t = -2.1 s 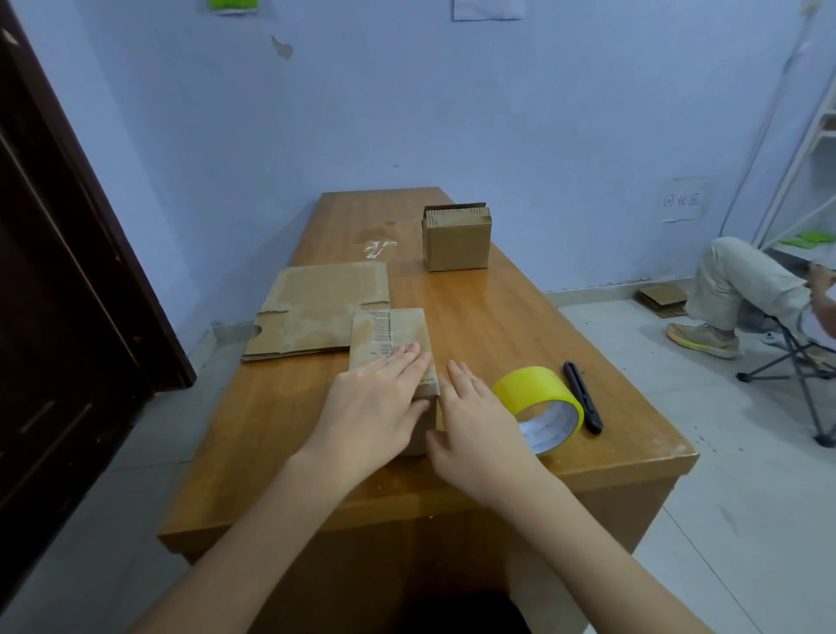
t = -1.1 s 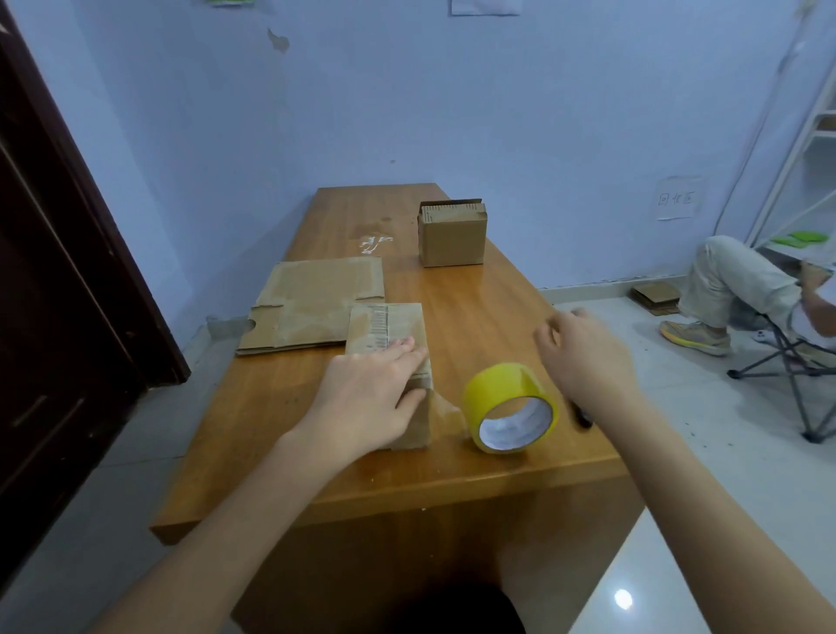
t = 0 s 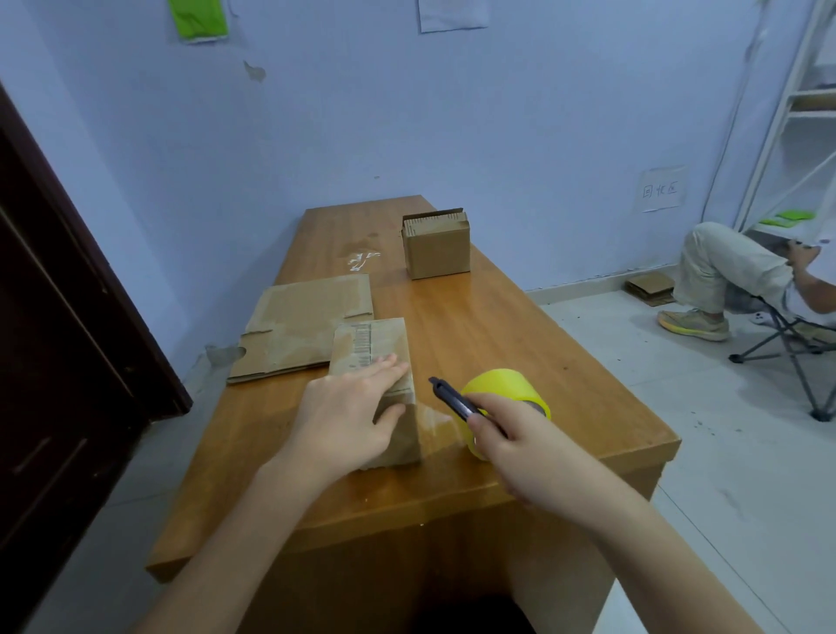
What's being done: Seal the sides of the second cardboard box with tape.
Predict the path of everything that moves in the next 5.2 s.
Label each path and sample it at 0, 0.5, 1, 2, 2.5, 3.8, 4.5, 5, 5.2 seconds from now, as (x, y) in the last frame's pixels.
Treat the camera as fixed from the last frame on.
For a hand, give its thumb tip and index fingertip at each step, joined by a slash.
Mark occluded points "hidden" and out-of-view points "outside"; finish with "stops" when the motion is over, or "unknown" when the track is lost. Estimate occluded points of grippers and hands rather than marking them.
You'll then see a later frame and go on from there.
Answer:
yellow tape roll: (508, 403) (508, 403) (508, 403) (508, 403) (508, 403) (502, 430) (538, 475) (503, 402) (542, 413)
black utility knife: (460, 404) (434, 424) (421, 467) (509, 373) (569, 385) (570, 433) stops
right hand: (464, 405)/(450, 407) (446, 415)/(447, 439) (434, 451)/(415, 436) (497, 375)/(511, 351) (572, 394)/(584, 394) (447, 416)/(448, 422) (482, 410)/(488, 422) (495, 357)/(497, 367) (523, 431)/(496, 413)

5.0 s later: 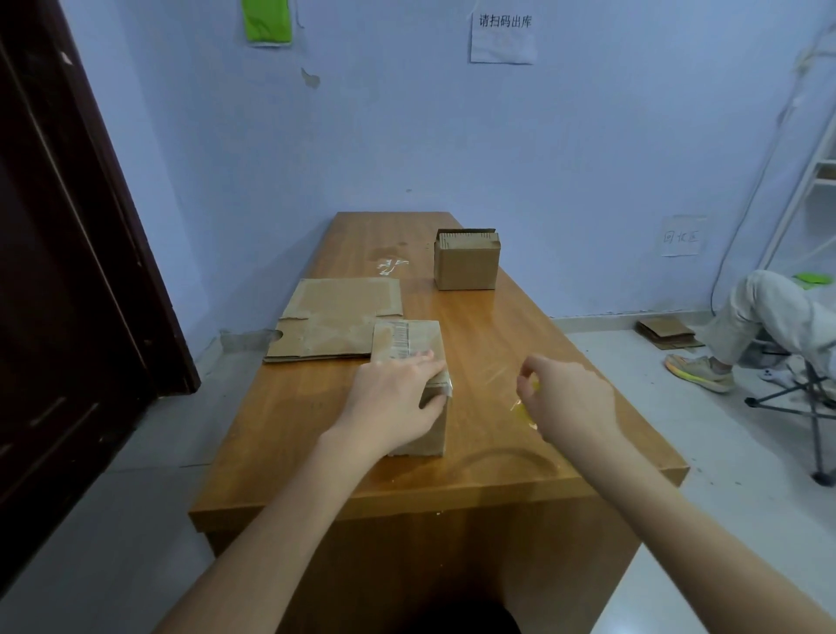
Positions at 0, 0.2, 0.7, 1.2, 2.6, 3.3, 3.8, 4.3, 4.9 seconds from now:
yellow tape roll: (533, 405) (565, 422) (559, 422) (544, 420) stops
left hand: (452, 379)/(454, 341) (447, 385)/(453, 340) (445, 384)/(453, 338) (446, 386)/(452, 339) (372, 408)/(393, 378) (378, 394)/(386, 378) (383, 413)/(385, 379) (400, 406)/(384, 377) (393, 358)/(387, 381)
right hand: (526, 366)/(526, 376) (543, 439)/(520, 419) (528, 434)/(510, 387) (436, 418)/(456, 359) (448, 405)/(432, 378) (435, 390)/(430, 377) (414, 413)/(430, 382) (409, 412)/(431, 383) (439, 362)/(429, 382)

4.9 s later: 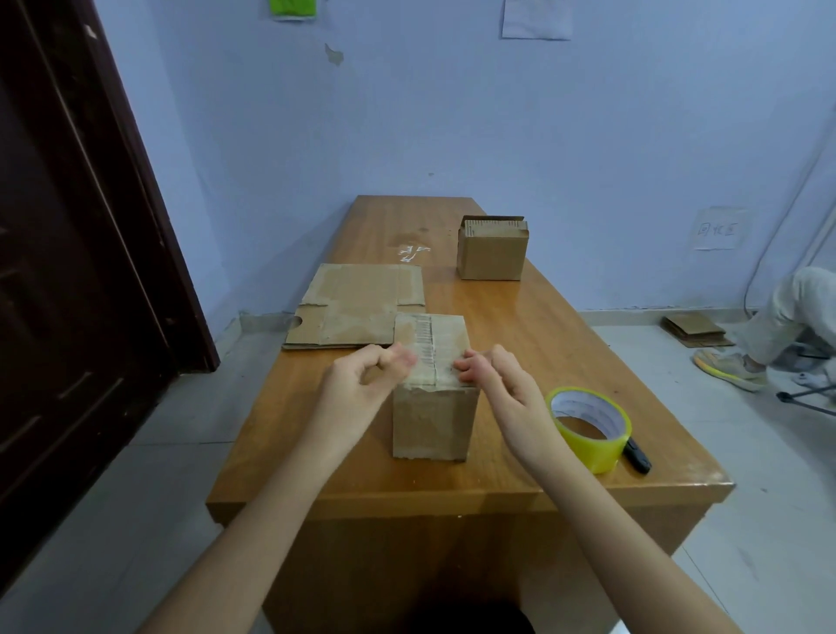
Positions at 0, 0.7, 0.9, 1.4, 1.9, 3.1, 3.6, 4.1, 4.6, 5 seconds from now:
small cardboard box with barcode: (434, 386) (433, 382) (433, 386) (432, 386) (439, 394) (453, 348) (482, 284) (517, 292) (513, 277) (506, 263)
left hand: (421, 355)/(412, 377) (424, 393)/(408, 365) (411, 390)/(410, 367) (417, 387)/(409, 370) (427, 394)/(424, 344) (420, 257)/(405, 263) (468, 250)/(443, 256) (492, 313)/(455, 279) (493, 295)/(465, 277) (489, 279)/(463, 263)
right hand: (469, 360)/(457, 381) (438, 389)/(457, 374) (460, 388)/(458, 375) (450, 387)/(457, 382) (481, 372)/(473, 369) (493, 302)/(502, 318) (508, 256)/(527, 257) (540, 308)/(559, 295) (531, 292)/(546, 280) (524, 279)/(534, 270)

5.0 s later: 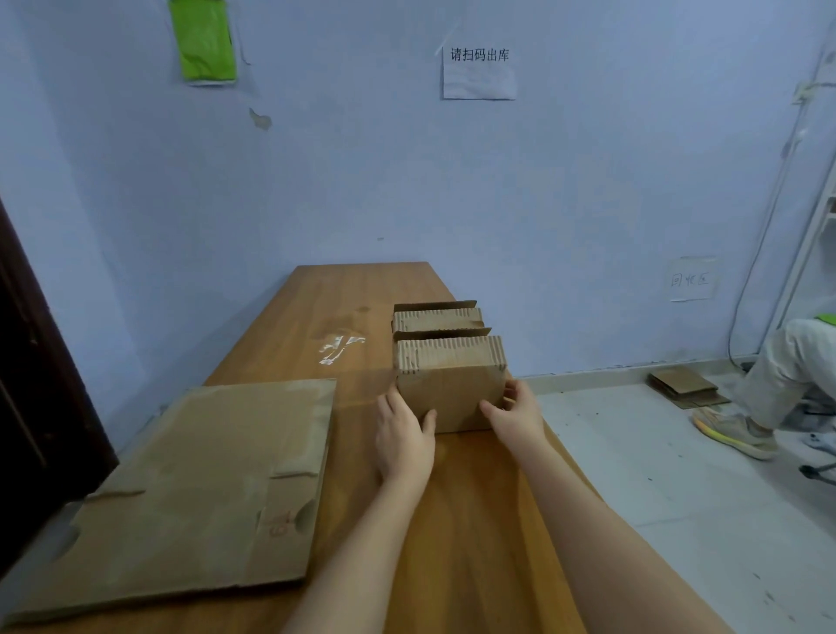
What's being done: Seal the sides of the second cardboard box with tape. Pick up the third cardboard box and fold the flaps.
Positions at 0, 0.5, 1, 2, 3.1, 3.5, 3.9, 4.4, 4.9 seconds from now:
larger cardboard box with notched flaps: (202, 484) (202, 484) (221, 481) (238, 466) (115, 604) outside outside outside outside
left hand: (429, 405)/(391, 380) (402, 386)/(363, 363) (182, 417)/(155, 416) (142, 418)/(80, 405) outside outside outside/(16, 577) unknown
right hand: (481, 399)/(496, 381) (520, 399)/(520, 395) (323, 409)/(351, 415) (313, 387)/(330, 347) (266, 535)/(473, 467) (137, 616)/(354, 487) (417, 577)/(319, 551) outside/(395, 597) outside

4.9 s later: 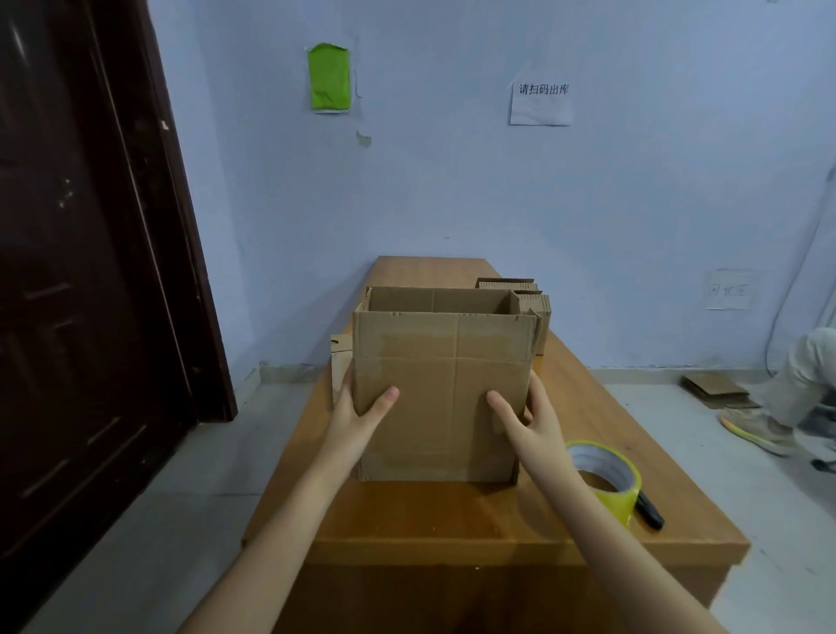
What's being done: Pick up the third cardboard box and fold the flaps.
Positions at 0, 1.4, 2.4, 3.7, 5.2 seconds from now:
larger cardboard box with notched flaps: (443, 388) (446, 387) (448, 390) (452, 404) (451, 330)
left hand: (400, 388)/(372, 357) (397, 359)/(403, 318) (381, 325)/(387, 316) (390, 332)/(400, 328) (393, 323)/(379, 293)
right hand: (489, 394)/(505, 360) (535, 349)/(506, 324) (516, 347)/(515, 350) (409, 345)/(422, 334) (530, 309)/(528, 287)

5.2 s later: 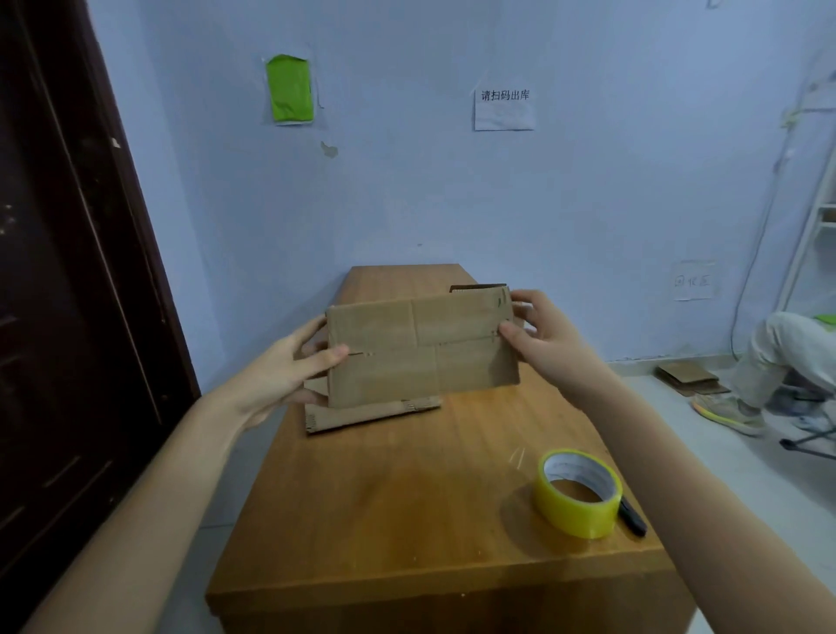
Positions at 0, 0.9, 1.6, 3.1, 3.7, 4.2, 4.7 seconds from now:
larger cardboard box with notched flaps: (421, 348) (413, 405) (419, 432) stops
left hand: (357, 346)/(344, 313) (353, 468)/(306, 396) (387, 471)/(338, 411) (366, 378)/(373, 342) (393, 425)/(394, 358) (403, 427)/(387, 360) (391, 390)/(394, 372)
right hand: (500, 320)/(497, 297) (472, 428)/(487, 390) (481, 485)/(485, 424) (492, 375)/(479, 337) (494, 404)/(499, 339) (490, 422)/(472, 379) (483, 429)/(466, 392)

